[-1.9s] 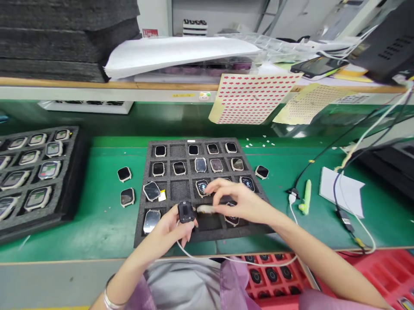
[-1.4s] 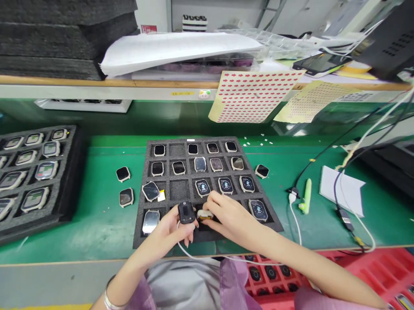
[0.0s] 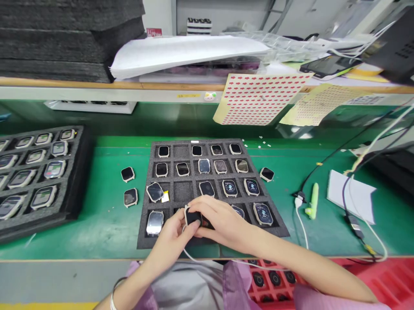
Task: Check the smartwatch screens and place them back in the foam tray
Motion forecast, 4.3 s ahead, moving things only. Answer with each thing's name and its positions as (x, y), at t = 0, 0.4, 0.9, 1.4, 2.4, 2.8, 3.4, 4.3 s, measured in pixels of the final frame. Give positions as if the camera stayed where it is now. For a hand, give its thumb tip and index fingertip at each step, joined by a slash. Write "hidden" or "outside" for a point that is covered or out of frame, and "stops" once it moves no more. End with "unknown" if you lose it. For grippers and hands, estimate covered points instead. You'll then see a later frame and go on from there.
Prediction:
silver square smartwatch: (193, 217) (192, 219) (197, 217) (198, 215) (196, 218) (201, 220) (206, 223) (200, 227)
left hand: (200, 221)/(202, 214) (199, 223)/(202, 215) (204, 221)/(204, 219) (203, 217)/(207, 217) (200, 217)/(201, 223) (207, 228)/(203, 225) (215, 245)/(209, 214) (207, 230)/(207, 232)
right hand: (194, 228)/(190, 216) (193, 240)/(192, 205) (201, 234)/(200, 203) (200, 230)/(195, 203) (200, 225)/(193, 207) (206, 235)/(196, 210) (211, 234)/(201, 210) (205, 243)/(194, 217)

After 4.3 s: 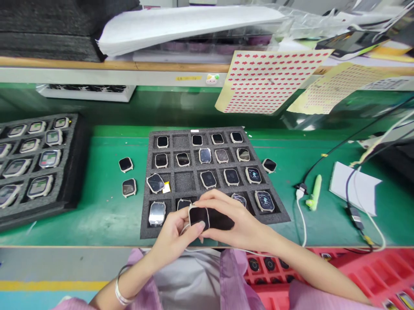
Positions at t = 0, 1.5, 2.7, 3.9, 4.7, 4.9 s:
black watch charger with white cable: hidden (165, 205) (159, 194) hidden hidden hidden
silver square smartwatch: (199, 218) (208, 208) (192, 205) stops
silver square smartwatch: (184, 205) (184, 205) (181, 207) (166, 211) (173, 214) (173, 215)
left hand: (206, 221)/(207, 223) (165, 200)/(175, 208) (170, 211)/(170, 194) (177, 212)/(180, 211) (182, 216)/(185, 213) (182, 216)/(185, 214)
right hand: (204, 234)/(193, 208) (209, 216)/(201, 199) (193, 211)/(187, 198) (175, 226)/(167, 198) (179, 224)/(171, 205) (179, 224)/(171, 206)

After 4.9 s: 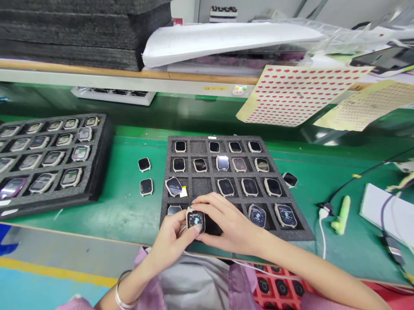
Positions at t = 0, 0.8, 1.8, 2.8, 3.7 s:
silver square smartwatch: (195, 221) (198, 223) hidden (204, 219) (204, 219)
silver square smartwatch: (173, 210) (173, 210) (170, 215) (174, 216) (174, 221)
left hand: (201, 224)/(202, 222) (203, 229)/(205, 224) (148, 214)/(154, 204) (183, 217)/(187, 214) (181, 221)/(186, 213)
right hand: (198, 231)/(191, 211) (200, 234)/(194, 214) (175, 223)/(178, 210) (181, 225)/(173, 209) (179, 233)/(173, 211)

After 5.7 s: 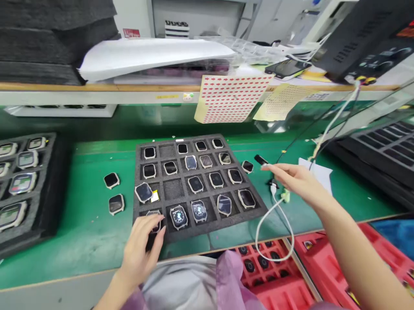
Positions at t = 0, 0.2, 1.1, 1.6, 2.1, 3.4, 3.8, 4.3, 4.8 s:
black watch charger with white cable: (261, 160) (255, 161) (251, 160) stops
silver square smartwatch: (179, 216) (179, 216) (176, 215) (187, 194) (187, 191) (186, 202) stops
silver square smartwatch: (155, 221) (152, 219) (150, 214) (160, 206) (161, 211) (163, 215) stops
left hand: (159, 230)/(164, 219) (153, 220)/(155, 211) (150, 206)/(153, 208) (169, 202)/(166, 189) (173, 208)/(169, 196) (173, 214)/(170, 200) (172, 216)/(170, 203) (171, 216)/(169, 202) (170, 215)/(168, 201)
right hand: (269, 164)/(262, 171) (257, 162)/(258, 168) (175, 219)/(178, 216) (188, 198)/(177, 185) (192, 186)/(179, 177) (190, 201)/(178, 192) stops

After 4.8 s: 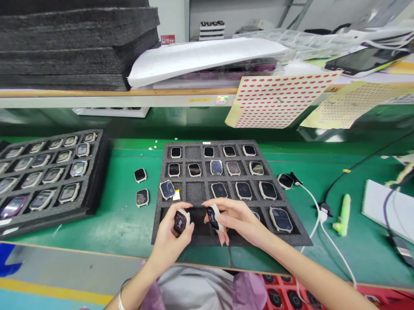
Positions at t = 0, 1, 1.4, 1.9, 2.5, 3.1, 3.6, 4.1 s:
silver square smartwatch: (213, 217) (214, 211) (215, 214) (211, 218) (194, 221) (194, 227) stops
silver square smartwatch: (181, 221) (186, 214) (186, 216) (181, 216) (170, 216) (171, 216) (170, 222) hidden
silver square smartwatch: (255, 216) (255, 216) (255, 216) (255, 216) (255, 216) (248, 219) (243, 224) (241, 233)
left hand: (191, 223)/(190, 207) (184, 217)/(188, 199) (183, 217)/(189, 199) (180, 218)/(182, 197) (173, 214)/(175, 199) (179, 222)/(174, 198) (182, 232)/(176, 206) (188, 229)/(189, 215)
right hand: (215, 215)/(202, 204) (217, 213)/(205, 192) (216, 213)/(205, 192) (209, 229)/(201, 195) (206, 229)/(194, 206) (241, 216)/(240, 210) (237, 229)/(233, 226) (244, 235)/(238, 222)

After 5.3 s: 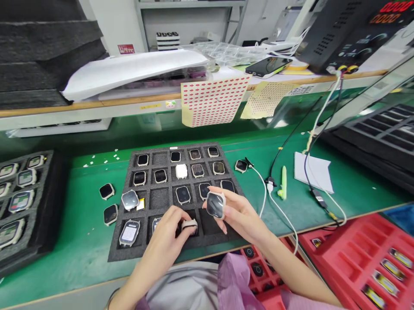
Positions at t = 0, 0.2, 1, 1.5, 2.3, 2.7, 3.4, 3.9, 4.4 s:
silver square smartwatch: (190, 226) (194, 224) (189, 216) (189, 222) (189, 224) (188, 224) (186, 222) (188, 220) (190, 223)
silver square smartwatch: (215, 205) (214, 203) (214, 207) (212, 215) (212, 217) (212, 218) (212, 220) (215, 216) (216, 221)
left hand: (192, 224)/(192, 225) (194, 222)/(191, 220) (199, 214)/(194, 203) (199, 224)/(197, 211) (199, 228)/(198, 213) (199, 227)/(197, 214) (198, 222)/(194, 209) (189, 222)/(190, 204) (189, 227)/(192, 207)
right hand: (221, 205)/(207, 186) (222, 201)/(206, 185) (220, 207)/(210, 191) (216, 220)/(207, 201) (215, 222)/(205, 202) (215, 222)/(204, 203) (215, 222)/(205, 204) (217, 219)/(207, 197) (215, 219)/(207, 200)

